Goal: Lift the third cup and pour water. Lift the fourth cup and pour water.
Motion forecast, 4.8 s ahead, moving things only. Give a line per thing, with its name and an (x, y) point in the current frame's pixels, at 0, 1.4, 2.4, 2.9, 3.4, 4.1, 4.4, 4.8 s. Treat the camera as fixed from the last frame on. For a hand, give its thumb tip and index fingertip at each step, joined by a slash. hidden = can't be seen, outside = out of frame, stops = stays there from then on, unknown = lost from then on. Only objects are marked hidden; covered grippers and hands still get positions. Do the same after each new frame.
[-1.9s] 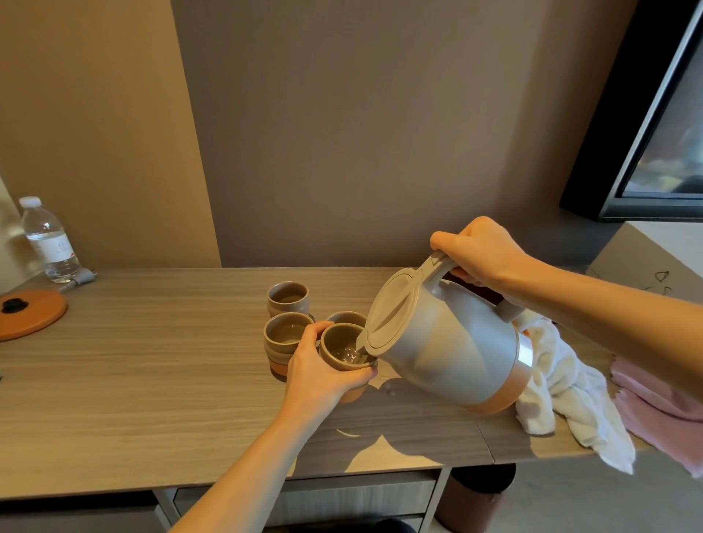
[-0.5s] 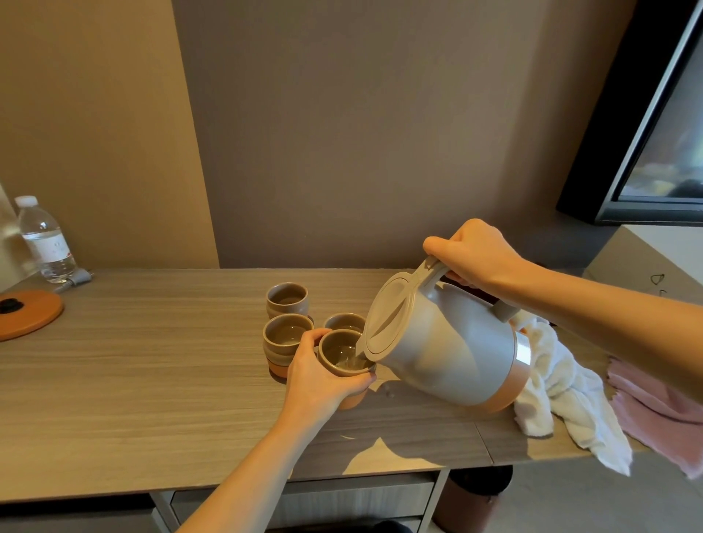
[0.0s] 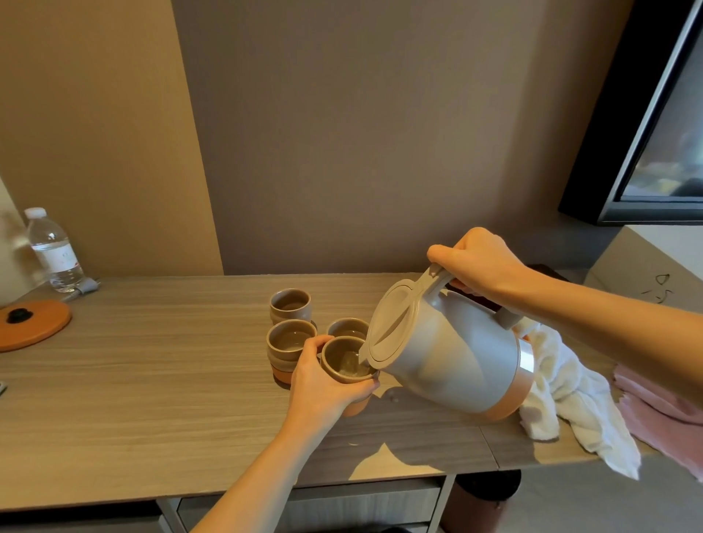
grey kettle with orange base: (450, 349) (453, 314) (435, 322) (427, 329) (423, 328) (421, 322) (422, 321) (435, 327)
grey and orange ceramic cup: (348, 373) (355, 282) (352, 304) (344, 302) stops
grey and orange ceramic cup: (290, 306) (290, 306) (290, 306) (290, 306) (294, 308) (293, 264) (301, 288) (328, 316)
left hand: (382, 383)/(337, 336) (372, 277)/(332, 244) (359, 313)/(342, 289) (319, 303)/(302, 278) (308, 313)/(277, 295) (311, 256)/(264, 236) (323, 280)/(286, 256) (354, 336)/(326, 289)
right hand: (429, 252)/(448, 280) (510, 245)/(502, 259) (480, 262)/(474, 280) (470, 267)/(464, 286) (466, 265)/(459, 284) (472, 252)/(464, 268) (480, 244)/(474, 265) (485, 231)/(479, 259)

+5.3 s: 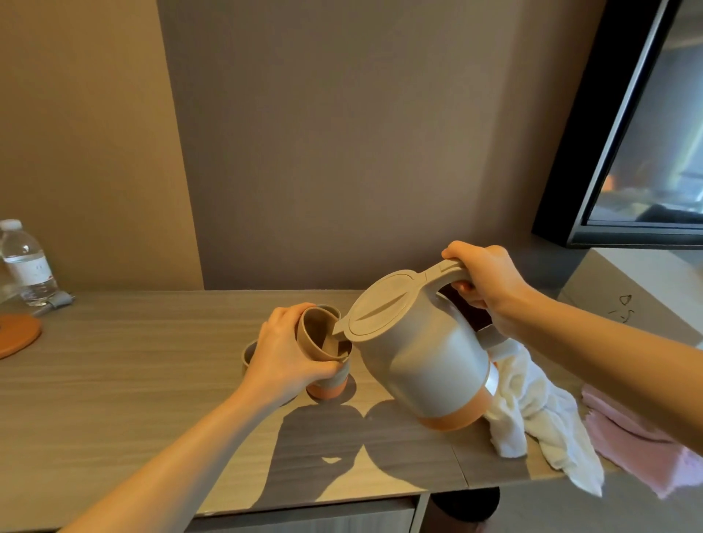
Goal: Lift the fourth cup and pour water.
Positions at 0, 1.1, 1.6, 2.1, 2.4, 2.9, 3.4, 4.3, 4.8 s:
grey and orange ceramic cup: (319, 340) (323, 353) (324, 358) (326, 362) (323, 359) (321, 359) (317, 361) (327, 373) (329, 377)
left hand: (350, 367)/(324, 311) (356, 383)/(326, 324) (360, 388)/(328, 328) (359, 390)/(330, 334) (359, 387)/(327, 333) (357, 385)/(322, 332) (353, 384)/(316, 335) (361, 394)/(324, 343) (365, 393)/(329, 346)
right hand: (443, 251)/(445, 275) (417, 260)/(436, 287) (406, 259)/(428, 287) (399, 262)/(423, 288) (395, 258)/(415, 283) (386, 251)/(411, 277) (383, 253)/(407, 277) (391, 257)/(422, 279) (391, 256)/(422, 281)

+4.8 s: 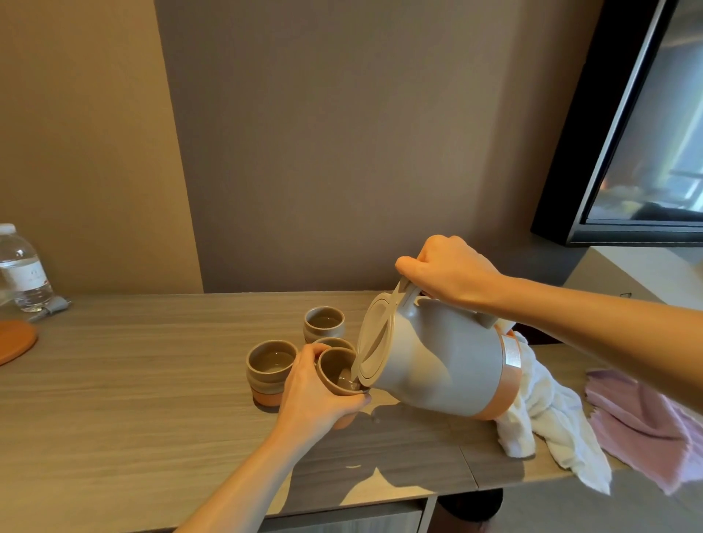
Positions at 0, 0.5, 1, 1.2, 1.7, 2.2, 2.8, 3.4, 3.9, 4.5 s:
grey kettle with orange base: (438, 356) (435, 356) (432, 350) (431, 349) (423, 346) (419, 342) (420, 340) (409, 336) (406, 321) (404, 325)
grey and orange ceramic cup: (339, 381) (337, 386) (335, 385) (334, 386) (329, 386) (325, 384) (323, 381) (311, 343) (297, 302) (285, 309)
left hand: (374, 396)/(336, 349) (372, 400)/(333, 352) (369, 397)/(330, 350) (368, 397)/(328, 350) (364, 395)/(323, 351) (361, 394)/(320, 351) (358, 390)/(317, 348) (340, 349)/(303, 311) (318, 291)/(276, 271) (303, 305)/(270, 289)
right hand: (400, 258)/(432, 283) (393, 259)/(431, 277) (390, 253)/(426, 272) (386, 252)/(423, 268) (376, 252)/(412, 269) (377, 248)/(412, 259) (376, 245)/(413, 261) (429, 234)/(443, 258) (455, 235)/(448, 258) (444, 252)/(439, 278)

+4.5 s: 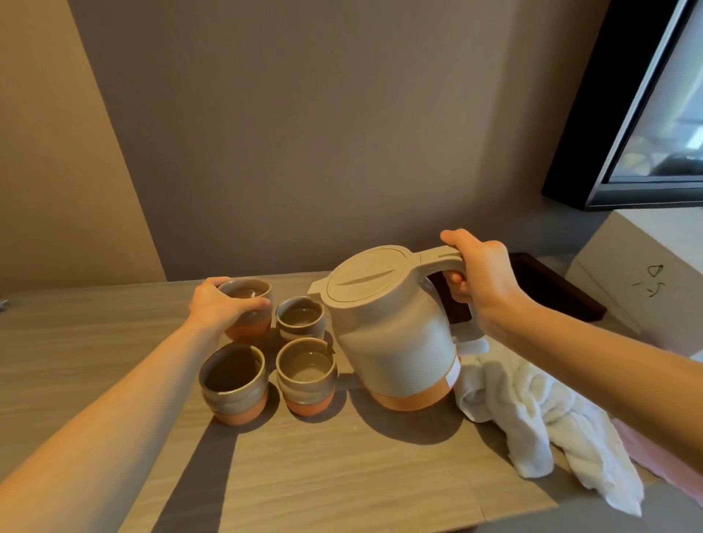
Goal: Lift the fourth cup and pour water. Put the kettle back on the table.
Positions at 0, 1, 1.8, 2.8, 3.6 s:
grey kettle with orange base: (391, 330) (391, 334) (401, 348) (393, 341) (378, 330)
grey and orange ceramic cup: (246, 308) (247, 327) stops
left hand: (271, 299)/(232, 280) (285, 279)/(262, 262) (408, 334)/(324, 271) (408, 340)/(345, 279) (393, 323)/(335, 275)
right hand: (442, 231)/(436, 267) (457, 240)/(447, 274) (474, 277)/(463, 301) (454, 292)/(453, 315) (448, 273)/(427, 287)

